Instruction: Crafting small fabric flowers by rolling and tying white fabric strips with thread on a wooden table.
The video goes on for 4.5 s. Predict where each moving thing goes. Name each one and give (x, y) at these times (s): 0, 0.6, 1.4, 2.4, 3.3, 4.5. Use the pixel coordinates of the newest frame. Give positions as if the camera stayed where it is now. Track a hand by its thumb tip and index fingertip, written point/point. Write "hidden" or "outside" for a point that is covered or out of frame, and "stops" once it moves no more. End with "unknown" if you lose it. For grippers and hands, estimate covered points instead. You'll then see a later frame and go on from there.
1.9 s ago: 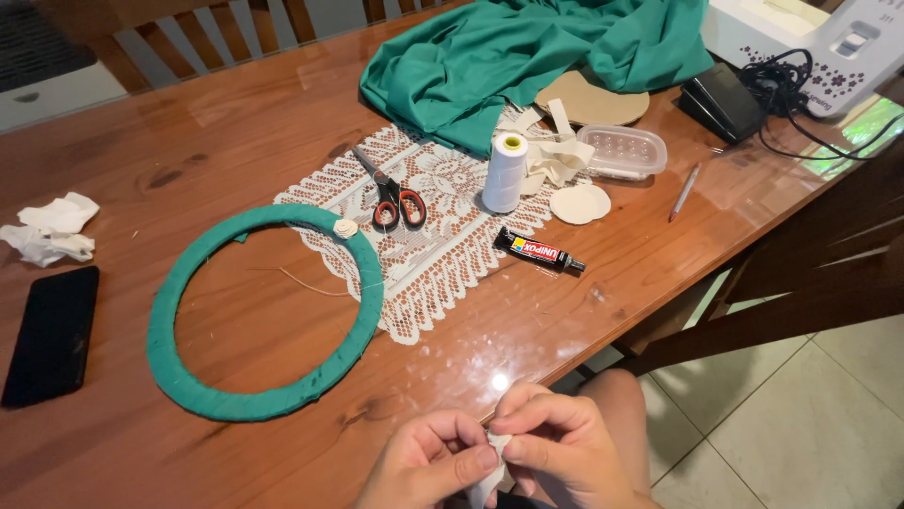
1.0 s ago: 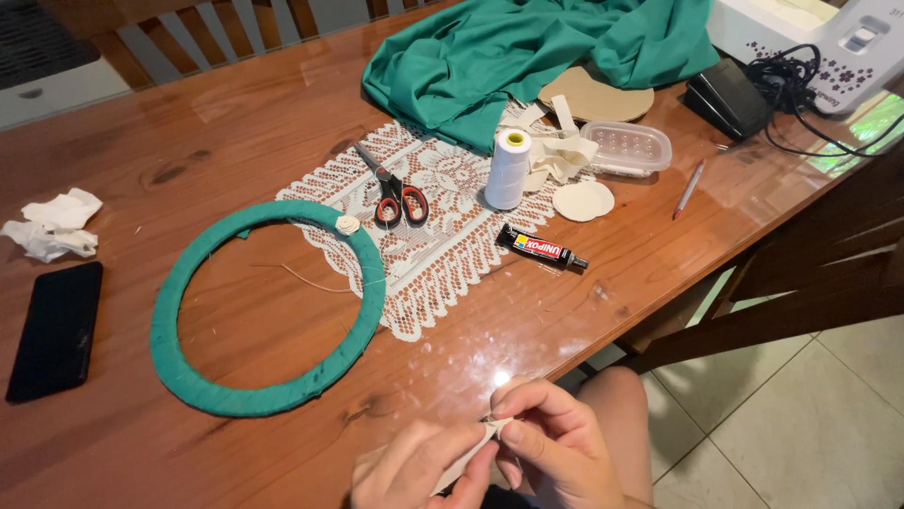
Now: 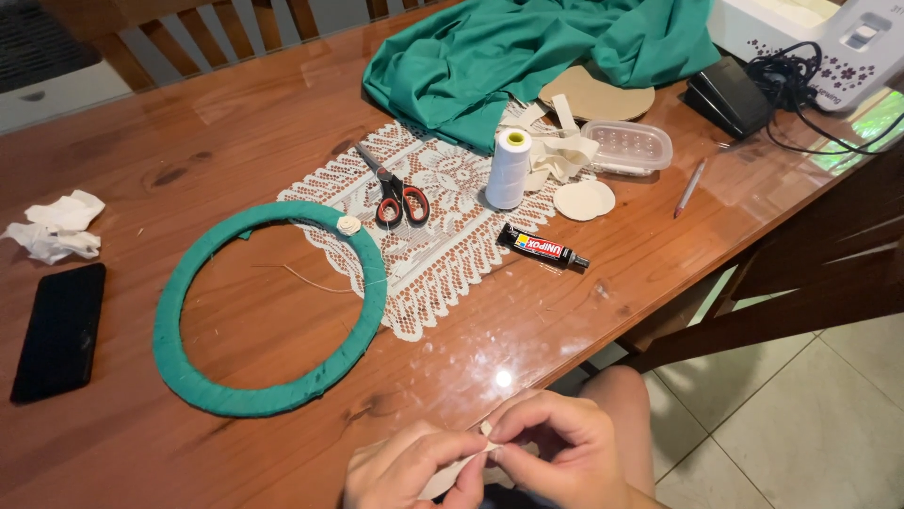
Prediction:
white fabric strip: (476, 452) (486, 436) (485, 429) (487, 426) (486, 422) (470, 426)
left hand: (476, 444)/(486, 446) (468, 437)/(478, 436) (478, 437)/(475, 432) (468, 428)/(477, 429) (488, 436)/(477, 428) (376, 457)/(418, 446)
right hand: (492, 452)/(498, 440) (500, 443)/(503, 430) (492, 429)/(496, 424) (498, 434)/(491, 417) (492, 431)/(492, 416) (522, 405)/(509, 395)

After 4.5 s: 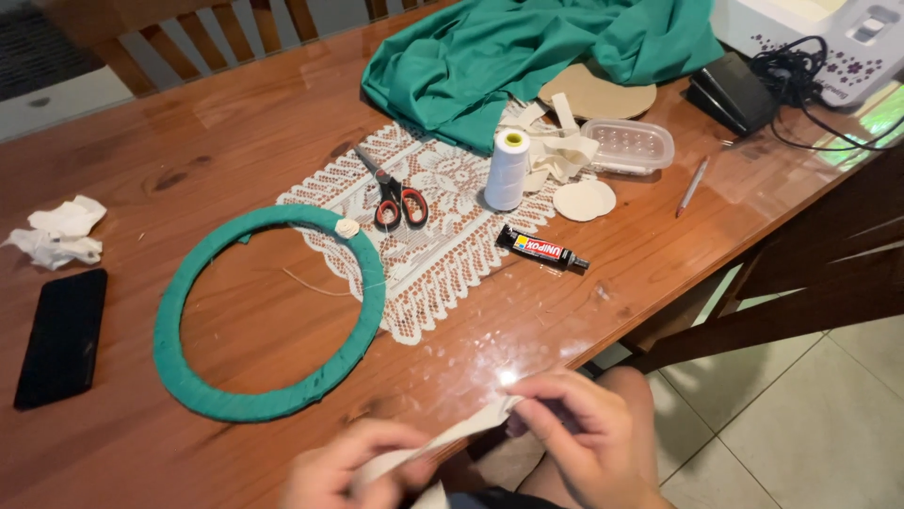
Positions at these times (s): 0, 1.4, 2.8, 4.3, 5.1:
white fabric strip: (469, 427) (497, 428) (486, 414) (481, 420) (497, 376)
left hand: (376, 459)/(418, 447) (495, 418)/(487, 407) (467, 416)/(478, 413) (448, 427)/(469, 409) (301, 395)/(311, 330)
right hand: (521, 407)/(509, 396) (513, 416)/(502, 409) (503, 421)/(499, 404) (517, 420)/(512, 400) (570, 396)/(565, 380)

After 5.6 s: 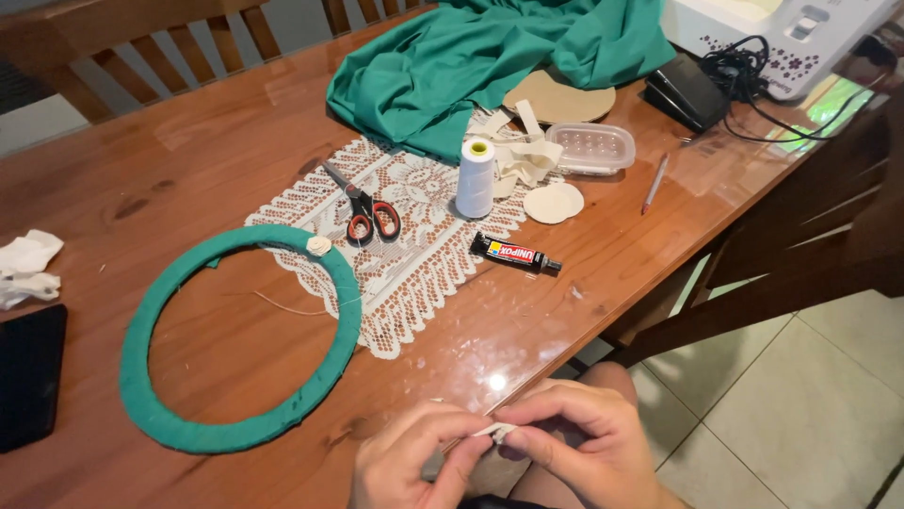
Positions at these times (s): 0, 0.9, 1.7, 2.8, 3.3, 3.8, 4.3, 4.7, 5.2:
white fabric strip: (497, 431) (483, 449) (464, 443) (481, 445) (472, 456) (470, 417) (443, 407) (448, 463) (479, 442)
left hand: (486, 433)/(487, 426) (479, 443)/(477, 438) (437, 450)/(461, 436) (470, 452)/(471, 442) (463, 454)/(475, 448) (344, 418)/(367, 399) (298, 449)/(310, 445) (466, 476)/(465, 416) (467, 450)/(464, 450)
right hand: (509, 437)/(500, 419) (497, 445)/(488, 426) (473, 449)/(471, 431) (489, 453)/(481, 432) (479, 465)/(475, 433) (512, 423)/(507, 404) (532, 415)/(530, 397) (474, 464)/(464, 446) (489, 452)/(485, 430)

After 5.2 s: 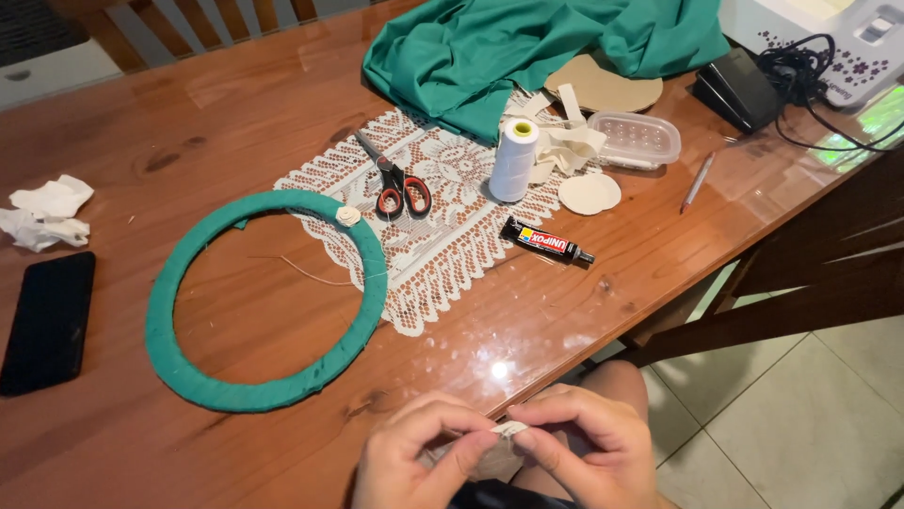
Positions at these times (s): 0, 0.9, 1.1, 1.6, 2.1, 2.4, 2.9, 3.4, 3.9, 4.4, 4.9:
white fabric strip: (508, 428) (494, 446) (489, 455) (481, 448) (464, 370) (445, 356) (446, 373) (461, 362) (464, 368) (458, 407) (466, 376)
left hand: (496, 436)/(493, 435) (485, 437)/(481, 442) (483, 436)/(478, 442) (488, 438)/(476, 426) (462, 375)/(464, 363) (443, 356)/(453, 344) (455, 363)/(451, 356) (466, 373)/(461, 359) (452, 373)/(455, 367) (464, 396)/(452, 391) (462, 385)/(465, 373)
right hand: (518, 439)/(515, 417) (512, 450)/(505, 427) (509, 455)/(503, 435) (499, 440)/(494, 421) (480, 377)/(477, 357) (463, 356)/(455, 337) (471, 361)/(468, 350) (471, 364)/(474, 355) (474, 368)/(471, 365) (478, 391)/(474, 383) (474, 380)/(474, 352)

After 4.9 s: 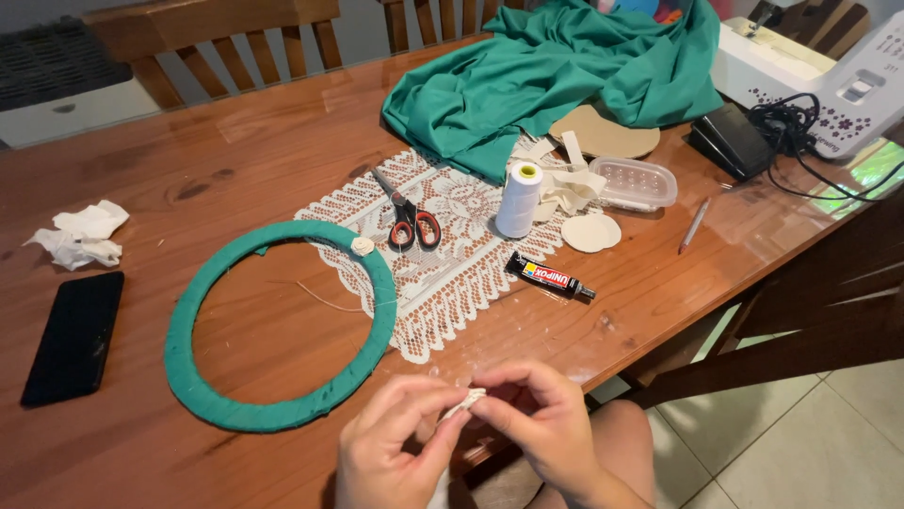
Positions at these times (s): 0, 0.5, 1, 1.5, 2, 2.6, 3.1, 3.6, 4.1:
white fabric strip: (469, 400) (473, 405) (464, 430) (463, 432) (463, 408) (473, 428) (470, 408) (470, 420) (467, 449)
left hand: (465, 408)/(468, 397) (463, 410)/(468, 401) (460, 411)/(461, 420) (462, 421)/(454, 424) (459, 411)/(461, 398) (462, 432)/(457, 430) (476, 422)/(467, 404) (459, 415)/(467, 414) (469, 445)/(457, 442)
right hand: (477, 406)/(478, 378) (487, 405)/(482, 396) (486, 411)/(480, 407) (483, 422)/(477, 415) (471, 421)/(473, 402) (482, 427)/(477, 416) (479, 412)/(478, 401) (479, 423)/(475, 411) (480, 441)/(474, 431)

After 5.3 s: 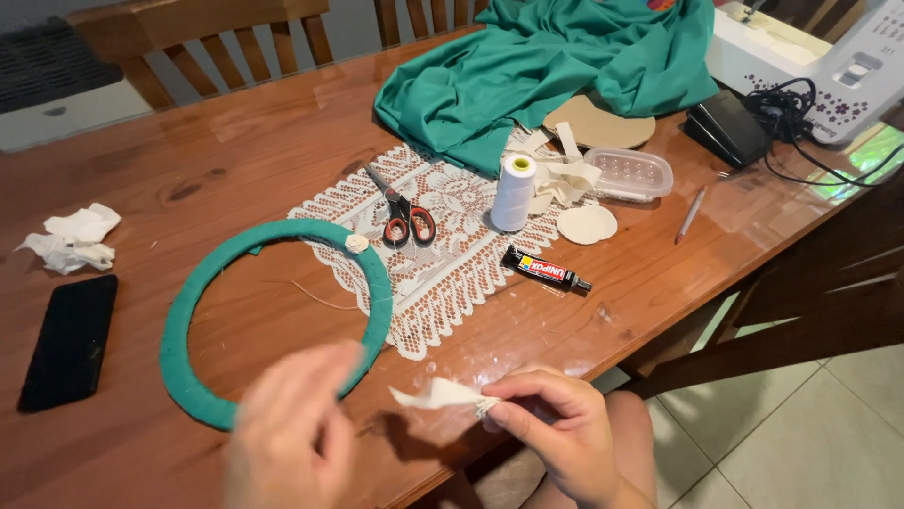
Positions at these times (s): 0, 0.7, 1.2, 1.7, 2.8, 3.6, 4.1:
white fabric strip: (455, 397) (475, 429) (479, 422) (470, 423) (460, 428) (467, 439) (464, 429)
left hand: (338, 406)/(365, 358) (464, 426)/(466, 427) (481, 435)/(475, 422) (456, 424)/(461, 421) (461, 429)/(461, 421) (459, 434)/(459, 429) (461, 428)/(465, 419)
right hand: (494, 411)/(488, 398) (489, 427)/(481, 414) (488, 424)/(484, 408) (479, 425)/(473, 414) (477, 427)/(468, 410) (478, 437)/(477, 428) (475, 430)/(478, 421)

